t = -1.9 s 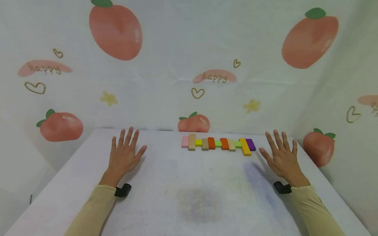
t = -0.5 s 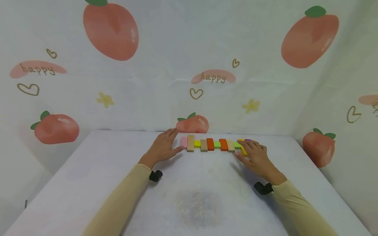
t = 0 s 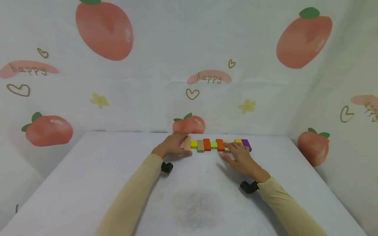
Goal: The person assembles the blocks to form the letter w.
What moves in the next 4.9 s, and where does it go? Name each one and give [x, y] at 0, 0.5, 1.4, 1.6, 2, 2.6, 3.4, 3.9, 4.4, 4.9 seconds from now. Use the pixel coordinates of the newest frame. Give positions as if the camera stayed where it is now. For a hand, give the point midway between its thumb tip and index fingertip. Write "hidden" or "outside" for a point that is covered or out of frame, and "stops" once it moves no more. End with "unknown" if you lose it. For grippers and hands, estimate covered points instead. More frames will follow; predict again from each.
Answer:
pink block: [182, 144] [182, 144] [182, 144] [180, 143] [182, 145] [182, 153] [177, 150] [172, 150] [167, 153] [165, 155]
long plain wooden block: [187, 144] [187, 143] [165, 146] [168, 155] [169, 169] [170, 172] stops
left hand: [188, 144] [187, 143] [166, 148] [168, 156] [170, 170] [170, 174] [170, 179] [169, 185] [170, 187] unknown
right hand: [220, 151] [215, 150] [180, 144] [177, 145] [179, 146] [179, 154] [174, 150] [169, 151] [163, 154] [162, 156]

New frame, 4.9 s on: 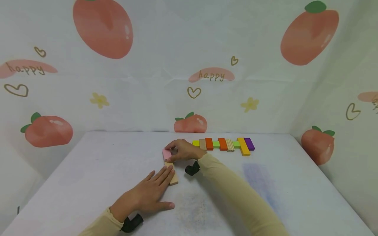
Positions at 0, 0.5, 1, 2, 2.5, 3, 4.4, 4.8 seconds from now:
small yellow square block: [196, 143] [196, 143] [196, 143] [189, 152] [184, 183] [183, 186] stops
short plain wooden block: [203, 144] [203, 144] [203, 144] [203, 144] [203, 144] [203, 144] [202, 145] [193, 169]
right hand: [163, 156] [163, 156] [163, 155] [187, 154] [181, 184] [178, 188] [198, 147] [189, 170]

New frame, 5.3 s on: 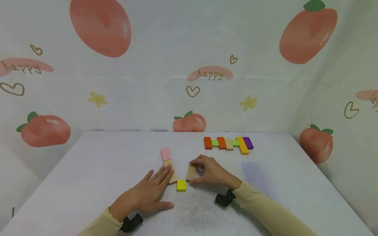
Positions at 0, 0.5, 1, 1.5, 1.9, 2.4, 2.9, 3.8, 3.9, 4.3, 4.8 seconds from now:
orange block: [208, 143] [208, 143] [208, 142] [195, 154] [194, 158] stops
small green square block: [215, 143] [215, 143] [215, 143] [215, 143] [215, 143] [215, 143] [215, 143] [215, 143] [214, 144] [203, 150] [202, 151]
right hand: [187, 176] [188, 171] [205, 144] [192, 154] [190, 160] [190, 161] [190, 161] [213, 145] [212, 146] [200, 153] [199, 154]

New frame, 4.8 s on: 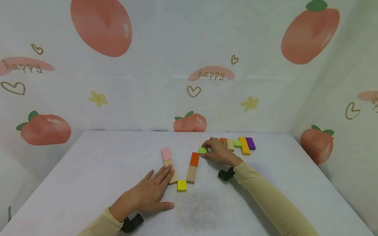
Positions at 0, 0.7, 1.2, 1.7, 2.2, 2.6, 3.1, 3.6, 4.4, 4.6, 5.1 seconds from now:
orange block: [223, 140] [223, 143] [224, 144] [223, 144] [223, 144] [216, 159] [214, 160] stops
striped wooden block: [230, 144] [230, 144] [230, 144] [230, 144] [230, 144] [230, 144] [230, 144] [230, 145] [221, 172] stops
right hand: [200, 154] [218, 145] [218, 145] [218, 144] [218, 145] [210, 161] [208, 162] [226, 146] [216, 176] stops

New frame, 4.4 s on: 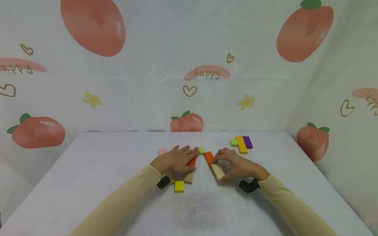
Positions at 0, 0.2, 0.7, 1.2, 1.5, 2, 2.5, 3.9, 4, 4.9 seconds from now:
small green square block: [234, 142] [234, 142] [234, 142] [234, 142] [234, 142] [234, 142] [234, 142] [231, 183] stops
right hand: [213, 176] [213, 176] [212, 177] [214, 170] [230, 144] [231, 144] [232, 145] [227, 184] [229, 176] [238, 144]

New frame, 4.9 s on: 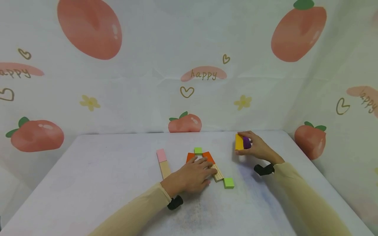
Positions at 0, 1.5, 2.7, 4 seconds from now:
long yellow block: [239, 143] [236, 167] stops
purple block: [246, 142] [246, 142] [246, 142] [237, 151]
left hand: [212, 179] [222, 189] [220, 189] unknown
right hand: [236, 144] [233, 169] [243, 145] [234, 153]

